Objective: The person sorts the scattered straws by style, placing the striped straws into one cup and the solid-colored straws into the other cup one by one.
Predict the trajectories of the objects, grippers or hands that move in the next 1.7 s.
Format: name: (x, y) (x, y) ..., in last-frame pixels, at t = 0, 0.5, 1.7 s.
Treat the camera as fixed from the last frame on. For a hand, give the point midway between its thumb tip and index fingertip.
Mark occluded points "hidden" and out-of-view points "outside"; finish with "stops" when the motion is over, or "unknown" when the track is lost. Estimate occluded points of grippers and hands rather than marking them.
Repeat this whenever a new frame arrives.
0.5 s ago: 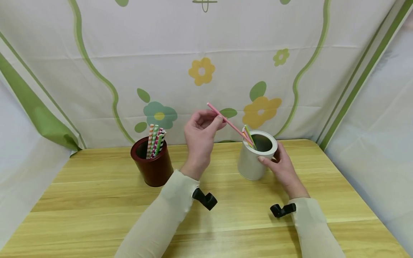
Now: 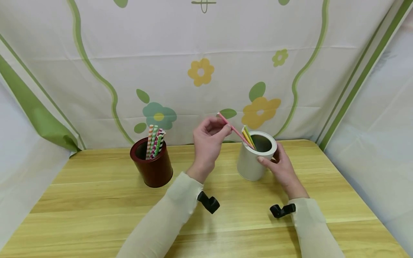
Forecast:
solid pink straw: (237, 132) (243, 137) (248, 141)
left hand: (230, 124) (238, 132) (246, 142)

